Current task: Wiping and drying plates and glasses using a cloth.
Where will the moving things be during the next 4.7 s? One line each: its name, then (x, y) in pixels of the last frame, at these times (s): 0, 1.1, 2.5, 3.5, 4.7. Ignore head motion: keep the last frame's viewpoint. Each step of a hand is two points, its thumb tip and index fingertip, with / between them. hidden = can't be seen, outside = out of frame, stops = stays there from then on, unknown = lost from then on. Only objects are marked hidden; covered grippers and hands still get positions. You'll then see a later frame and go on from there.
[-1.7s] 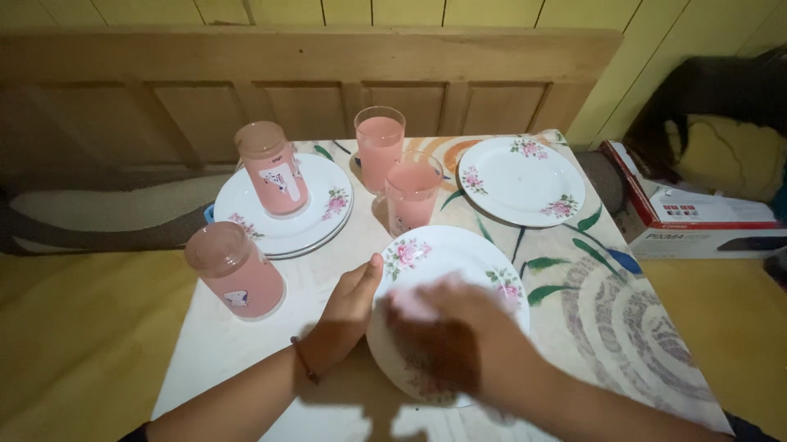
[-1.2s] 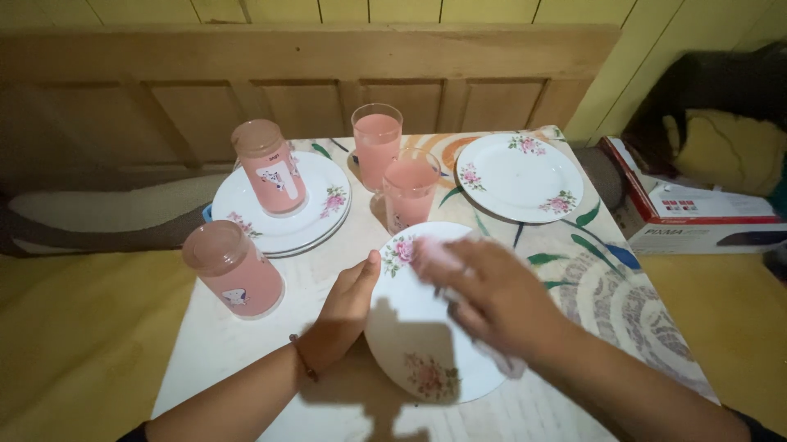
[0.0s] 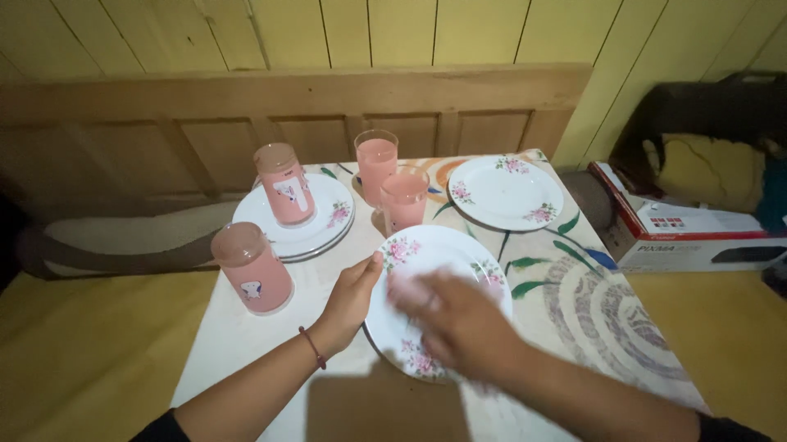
pale pink patterned cloth: (424, 295) (415, 324) (415, 311) (412, 324) (459, 268)
right hand: (430, 332)/(398, 302) (425, 370)/(385, 340) (428, 347)/(391, 308) (421, 374)/(379, 341) (453, 294)/(427, 255)

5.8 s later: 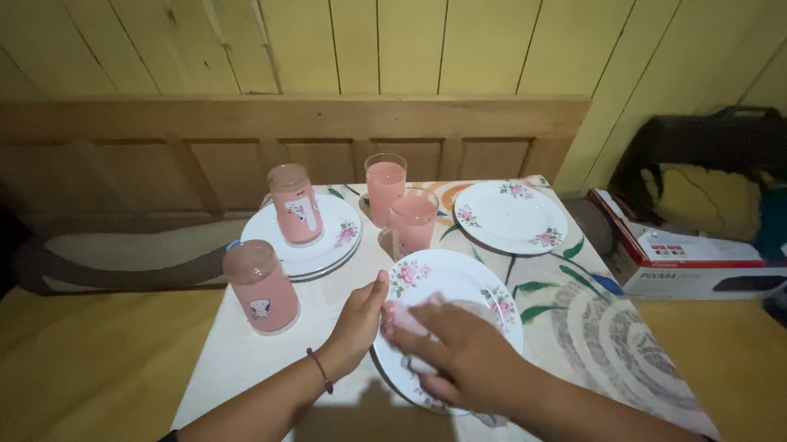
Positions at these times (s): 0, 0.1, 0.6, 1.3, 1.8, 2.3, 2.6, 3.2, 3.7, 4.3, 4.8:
pale pink patterned cloth: (424, 323) (414, 324) (415, 303) (434, 287) (438, 318) (513, 335) (496, 383) (507, 350) (428, 272) (421, 287) (420, 319)
left hand: (380, 273)/(404, 298) (375, 272)/(391, 309) (378, 274)/(399, 280) (397, 285)/(408, 276) (379, 274)/(405, 290) (394, 282)/(410, 282) (390, 278)/(408, 284) (379, 273)/(406, 286) (379, 272)/(404, 281) (378, 274)/(399, 287) (377, 273)/(405, 295)
right hand: (429, 368)/(396, 328) (421, 359)/(390, 319) (415, 334)/(394, 291) (429, 300)/(418, 263) (417, 353)/(405, 309) (478, 334)/(479, 302) (440, 375)/(426, 346) (446, 338)/(445, 295) (426, 306)/(414, 264) (417, 320)/(403, 272) (437, 362)/(398, 327)

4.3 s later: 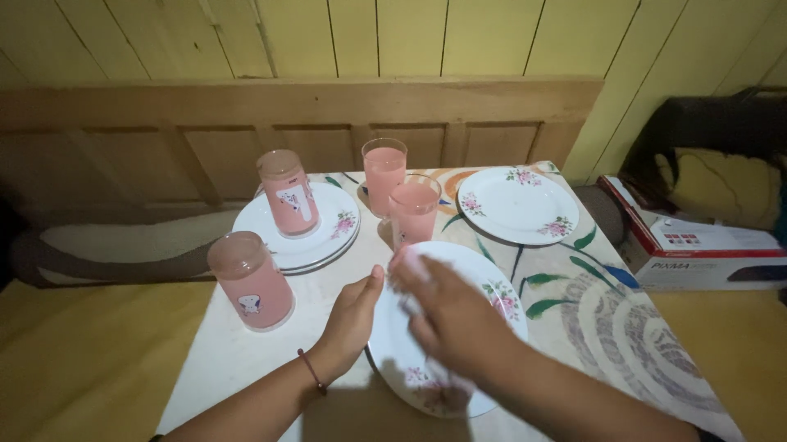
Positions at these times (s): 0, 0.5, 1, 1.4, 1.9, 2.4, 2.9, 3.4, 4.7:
pale pink patterned cloth: (421, 282) (420, 317) (422, 336) (463, 278) (436, 318) (486, 283) (501, 288) (504, 292) (481, 295)
left hand: (375, 268)/(397, 280) (373, 267)/(404, 289) (374, 268)/(403, 280) (392, 281)/(409, 278) (383, 271)/(408, 277) stops
right hand: (417, 318)/(401, 266) (438, 364)/(395, 327) (406, 384)/(378, 346) (463, 306)/(438, 256) (420, 362)/(395, 328) (475, 292)/(462, 234) (478, 279)/(471, 235) (480, 280)/(475, 250) (478, 307)/(453, 269)

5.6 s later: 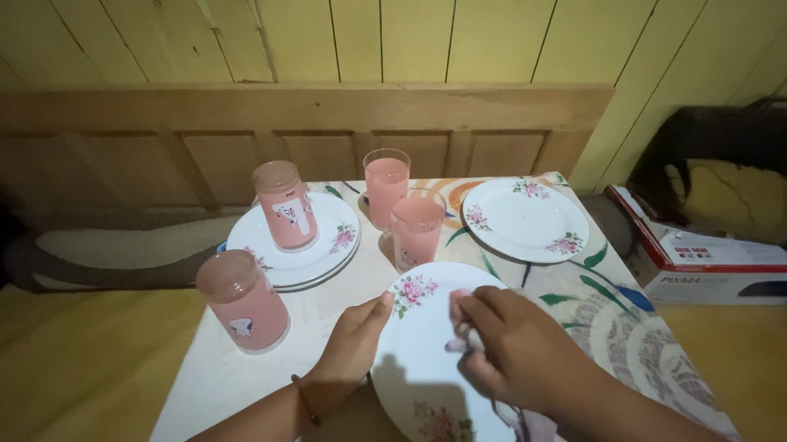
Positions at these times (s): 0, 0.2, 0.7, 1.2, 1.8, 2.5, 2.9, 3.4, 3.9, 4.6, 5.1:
pale pink patterned cloth: (477, 345) (476, 340) (475, 349) (498, 279) (515, 282) (536, 293) (529, 376) (463, 309) (448, 357) (435, 342) (480, 323)
right hand: (474, 355)/(459, 302) (473, 352)/(465, 304) (459, 336)/(439, 300) (449, 325)/(436, 298) (462, 331)/(447, 302) (470, 332)/(459, 300) (480, 357)/(477, 329) (454, 347)/(429, 307) (461, 362)/(441, 299) (421, 399)/(402, 353) (473, 337)/(462, 266)

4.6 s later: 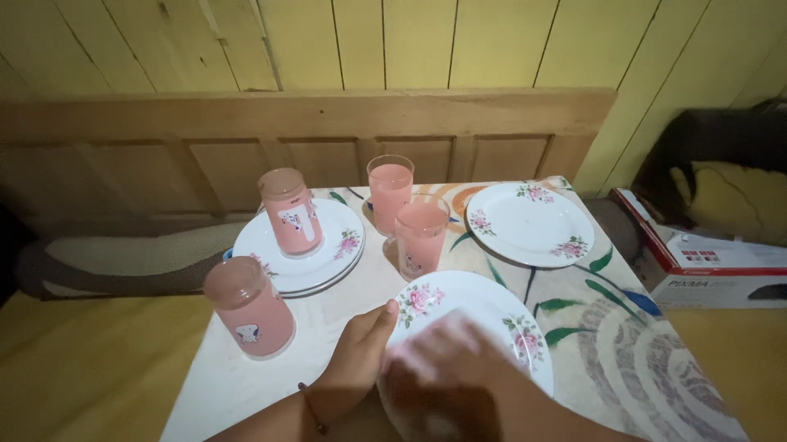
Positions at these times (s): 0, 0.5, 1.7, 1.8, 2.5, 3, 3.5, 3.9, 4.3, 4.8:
white plate with pink roses: (465, 366) (465, 367) (397, 275) (391, 274) (364, 78) (364, 164) (334, 202) (306, 234) (310, 238) (298, 241)
pale pink patterned cloth: (437, 344) (480, 324) (496, 355) (488, 356) (378, 365) stops
pink glass mug with cartoon print: (291, 212) (291, 212) (291, 212) (291, 212) (291, 212) (282, 212) (229, 184) (261, 186) (277, 193) (279, 200)
left hand: (391, 303)/(419, 309) (390, 303)/(423, 317) (288, 272)/(315, 250) (278, 273)/(304, 247) (61, 55)/(178, 39) (278, 222)/(277, 176) (216, 192)/(217, 155) (251, 196)/(249, 151) (266, 200)/(266, 162) (273, 207)/(270, 168)
right hand: (423, 402)/(403, 356) (474, 339)/(462, 268) (479, 336)/(500, 282) (470, 341)/(481, 290) (399, 127)/(402, 112) (373, 187)/(377, 191) (340, 210)/(343, 206) (327, 224)/(316, 228) (329, 231)/(326, 241) (330, 263)/(329, 276)

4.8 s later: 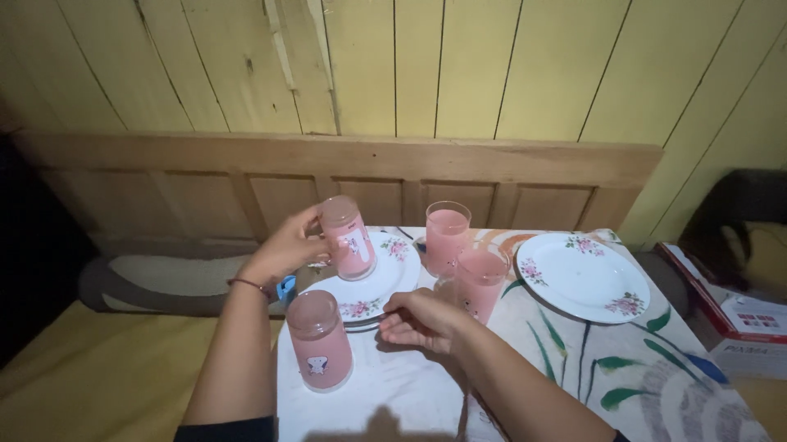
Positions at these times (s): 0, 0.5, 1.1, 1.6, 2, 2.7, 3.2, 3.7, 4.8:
pale pink patterned cloth: (480, 421) (480, 421) (480, 421) (480, 421) (480, 421) (480, 421) outside outside (587, 372)
white plate with pink roses: (583, 277) (583, 277) (583, 277) (583, 277) (586, 268) (474, 362) (433, 360) (521, 383) (524, 422)
left hand: (343, 246)/(340, 208) (343, 250)/(347, 215) (333, 178)/(326, 139) (611, 352)/(595, 311) (564, 279)/(564, 280) (419, 348)/(459, 321) (364, 352)/(407, 325) (449, 365)/(488, 376) (471, 356)/(521, 368)
right hand: (388, 303)/(386, 315) (376, 315)/(381, 335) (539, 207)/(517, 227) (662, 299)/(661, 308) (668, 291)/(667, 290) (624, 324)/(571, 325) outside/(494, 412) outside (563, 380)/(552, 328)

